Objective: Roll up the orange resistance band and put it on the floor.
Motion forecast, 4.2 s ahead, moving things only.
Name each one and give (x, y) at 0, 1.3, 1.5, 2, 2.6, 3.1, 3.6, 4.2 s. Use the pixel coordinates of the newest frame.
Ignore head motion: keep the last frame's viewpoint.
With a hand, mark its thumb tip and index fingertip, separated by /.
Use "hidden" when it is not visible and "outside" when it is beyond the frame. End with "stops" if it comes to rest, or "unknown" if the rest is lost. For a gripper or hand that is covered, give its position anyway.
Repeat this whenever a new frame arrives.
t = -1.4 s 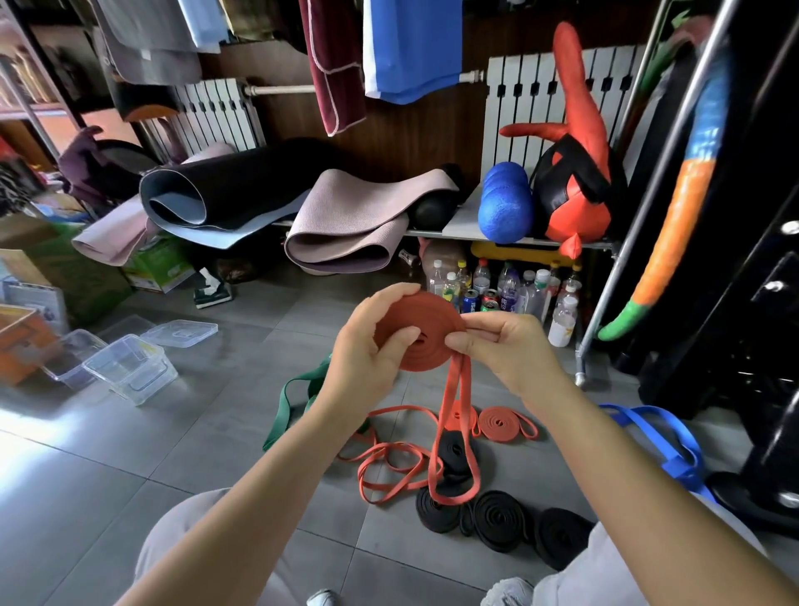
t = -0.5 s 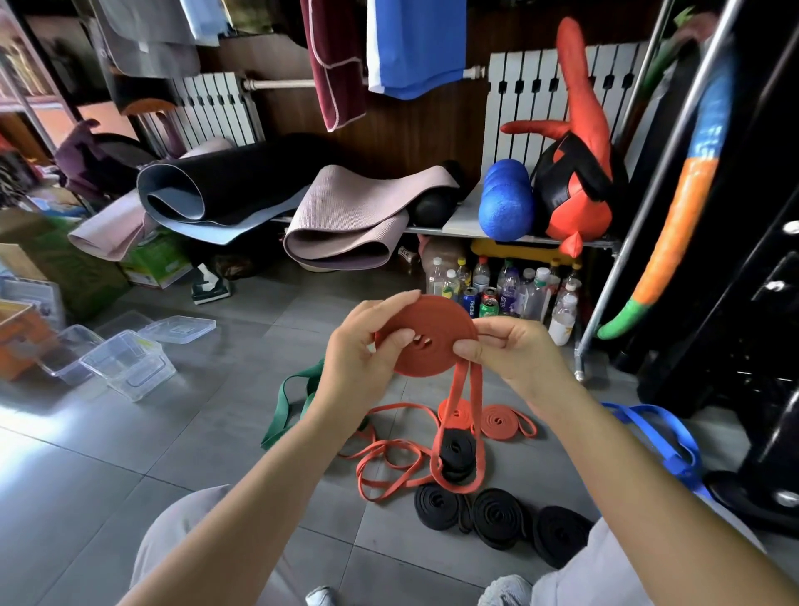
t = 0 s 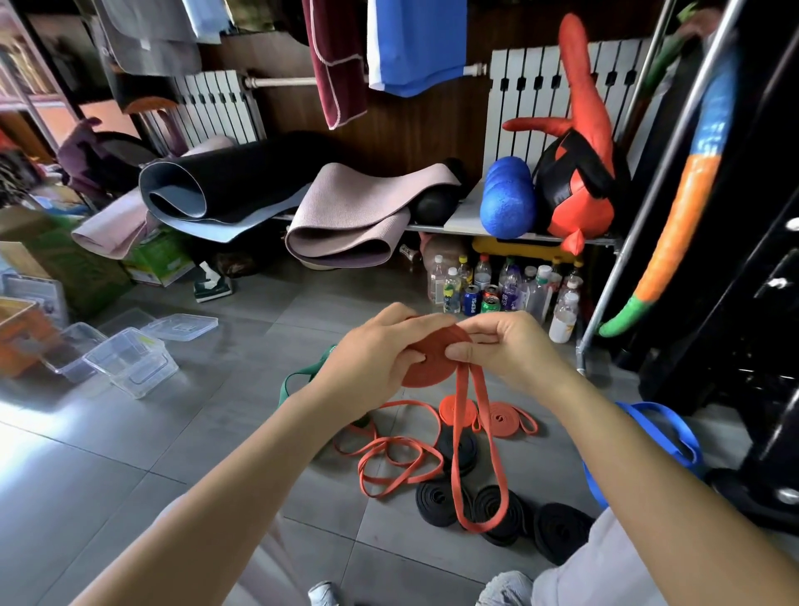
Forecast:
orange resistance band: (434, 356) (331, 317) (329, 313) (393, 342) (414, 383) (420, 368) (423, 376) (429, 367)
left hand: (413, 349)/(451, 310) (315, 314)/(329, 270) (312, 310)/(325, 265) (374, 337)/(401, 298) (414, 356)/(417, 336) (412, 345)/(408, 341) (413, 358)/(437, 331) (414, 331)/(425, 325)
right hand: (442, 355)/(441, 333) (526, 420)/(524, 421) (531, 411)/(522, 418) (494, 437)/(493, 427) (423, 359)/(418, 348) (439, 375)/(443, 363) (437, 377)/(437, 363) (450, 368)/(448, 354)

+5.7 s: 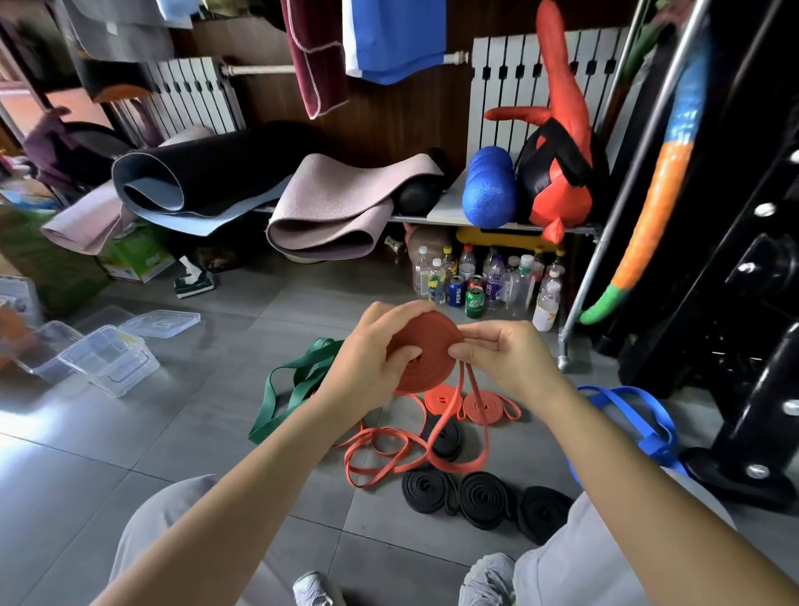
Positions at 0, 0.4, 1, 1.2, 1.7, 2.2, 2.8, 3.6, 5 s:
orange resistance band: (423, 352) (427, 340) (437, 338) (436, 332) (435, 323) (434, 319) (458, 324) (530, 298) (532, 389)
left hand: (411, 347)/(436, 303) (420, 334)/(415, 287) (420, 333)/(441, 287) (421, 328)/(433, 279) (423, 317)/(425, 268) (424, 308)/(415, 260) (424, 307)/(424, 277) (514, 331)/(513, 332) (515, 387)/(515, 384)
right hand: (444, 351)/(443, 330) (456, 341)/(455, 326) (463, 333)/(461, 313) (465, 331)/(466, 313) (470, 324)/(470, 299) (470, 326)/(472, 319) (488, 339)/(493, 335) (551, 321)/(550, 319) (537, 406)/(546, 408)

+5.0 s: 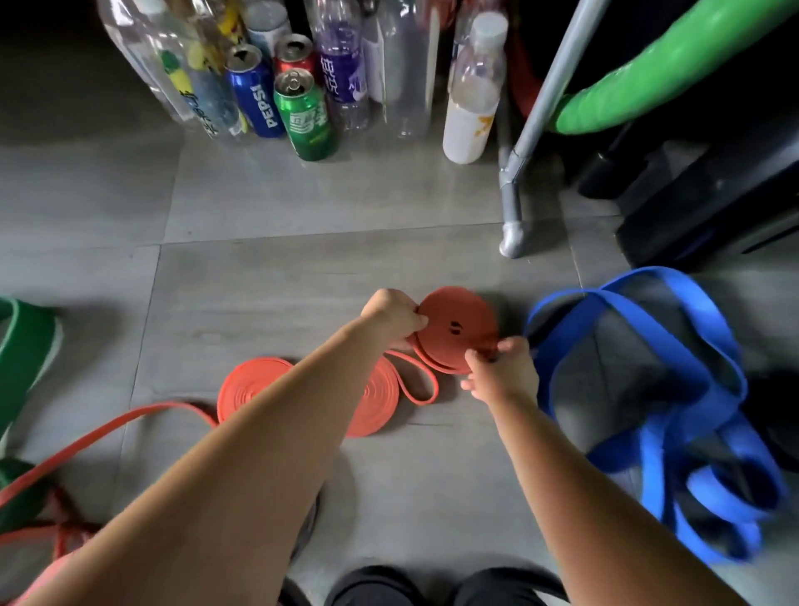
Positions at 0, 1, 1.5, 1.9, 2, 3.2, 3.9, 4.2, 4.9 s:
orange resistance band: (456, 329) (434, 378) stops
orange resistance band: (81, 481) (81, 481) (119, 536) outside outside hidden hidden hidden hidden
left hand: (421, 319)/(418, 320) (228, 457)/(233, 437) outside outside unknown
right hand: (468, 352)/(487, 349) (332, 480)/(356, 442) outside/(251, 587) outside unknown

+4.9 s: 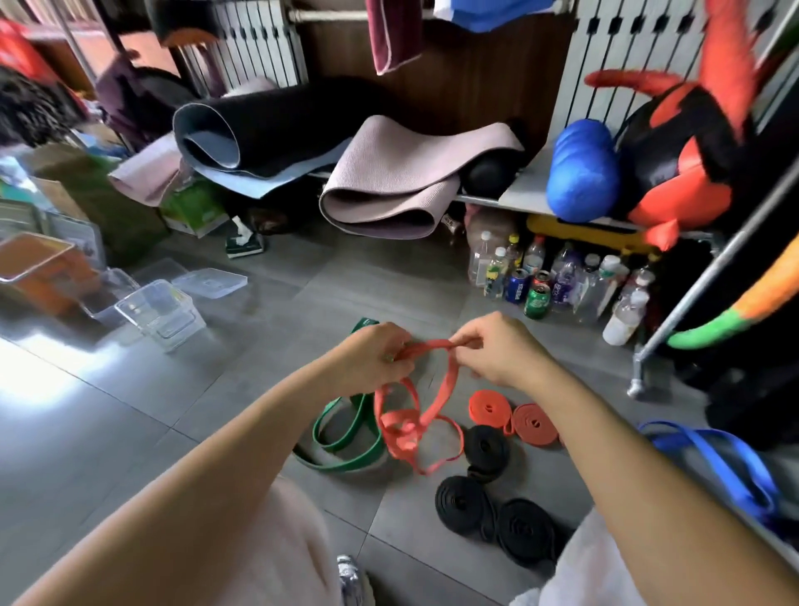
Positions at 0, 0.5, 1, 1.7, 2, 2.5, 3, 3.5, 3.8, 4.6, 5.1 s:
orange resistance band: (418, 402) (427, 397) (420, 420) (447, 402) (479, 396) (493, 383) (488, 375) (483, 361) (468, 335) (474, 323) (467, 311)
left hand: (413, 359)/(411, 360) (382, 325)/(393, 310) (420, 348)/(419, 338) (438, 344)/(446, 306) (467, 358)/(462, 347) (473, 352)/(469, 340) (469, 343)/(469, 325) (460, 328)/(468, 315) (457, 340)/(461, 317) (468, 332)/(470, 308) (456, 318)/(467, 305)
right hand: (453, 353)/(443, 356) (465, 354)/(481, 349) (431, 357)/(428, 349) (457, 351)/(444, 354) (466, 351)/(455, 348) (471, 342)/(477, 327) (462, 339)/(455, 324) (463, 336)/(465, 317) (466, 343)/(455, 336) (470, 339)/(464, 322) (463, 335)/(465, 316)

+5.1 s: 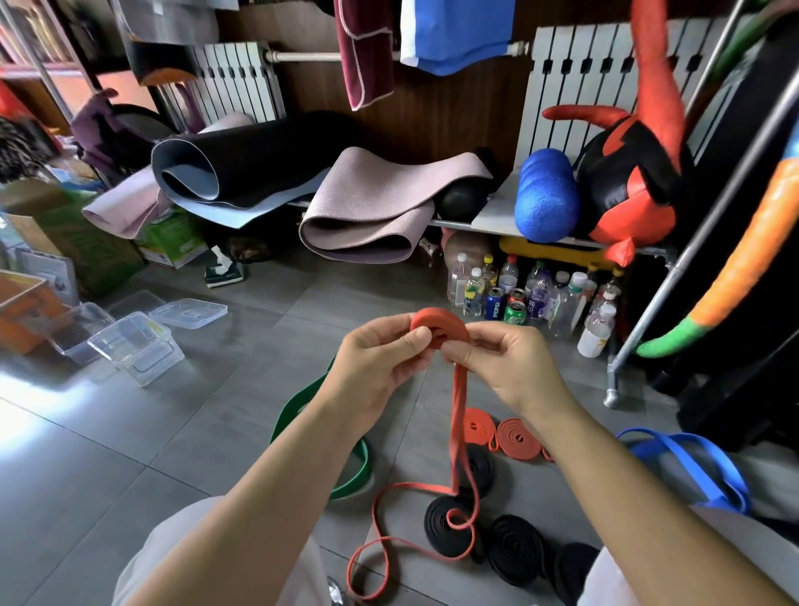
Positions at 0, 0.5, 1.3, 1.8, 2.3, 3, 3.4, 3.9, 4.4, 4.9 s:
orange resistance band: (439, 330) (442, 358) (439, 352) (434, 338) (435, 332) (442, 372) (436, 341) (442, 365) (437, 381) (434, 337)
left hand: (429, 337)/(440, 324) (429, 357)/(433, 346) (431, 356)/(435, 347) (435, 346)/(437, 338) (422, 335)/(431, 327) (436, 372)/(438, 343) (431, 340)/(434, 326) (425, 359)/(433, 346) (433, 380)/(441, 364) (424, 342)/(430, 327)
right hand: (437, 352)/(438, 334) (441, 367)/(435, 357) (439, 364)/(441, 351) (438, 359)/(436, 345) (440, 354)/(440, 344) (444, 377)/(442, 375) (445, 358)/(442, 334) (446, 371)/(440, 357) (441, 384)/(434, 375) (441, 360)/(443, 345)

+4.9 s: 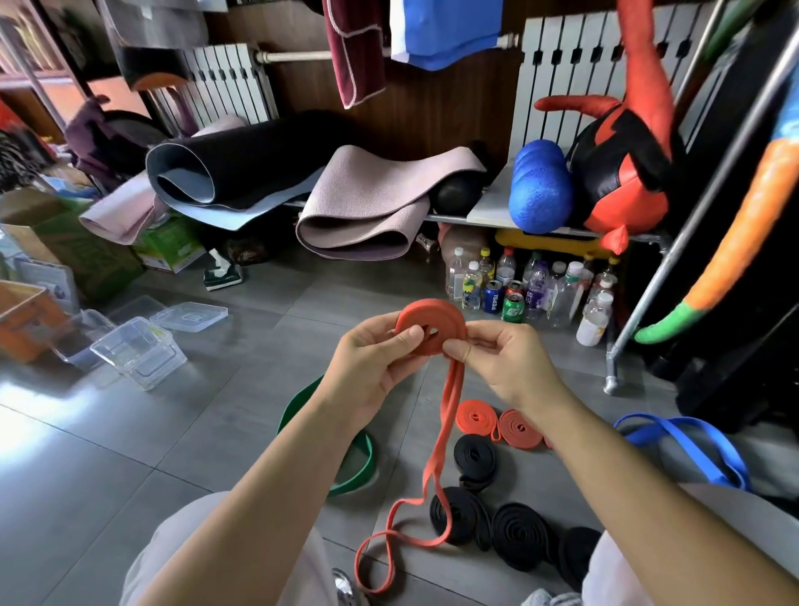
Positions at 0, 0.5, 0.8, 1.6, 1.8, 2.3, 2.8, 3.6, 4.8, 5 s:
orange resistance band: (432, 327) (430, 346) (421, 326) (433, 368) (429, 357) (416, 325) (429, 353) (424, 307) (447, 294) (452, 279)
left hand: (422, 332)/(427, 318) (423, 346)/(426, 328) (412, 325)/(419, 309) (431, 370)/(431, 337) (429, 355)/(431, 342) (406, 322)/(414, 310) (421, 342)/(427, 336) (408, 307)/(412, 285) (440, 289)/(442, 267) (438, 274)/(440, 259)
right hand: (439, 350)/(441, 334) (437, 357)/(437, 341) (433, 346)/(431, 332) (441, 372)/(433, 366) (437, 361)/(435, 343) (435, 344)/(433, 330) (445, 355)/(437, 341) (443, 317)/(440, 296) (480, 306)/(474, 274) (477, 298)/(475, 279)

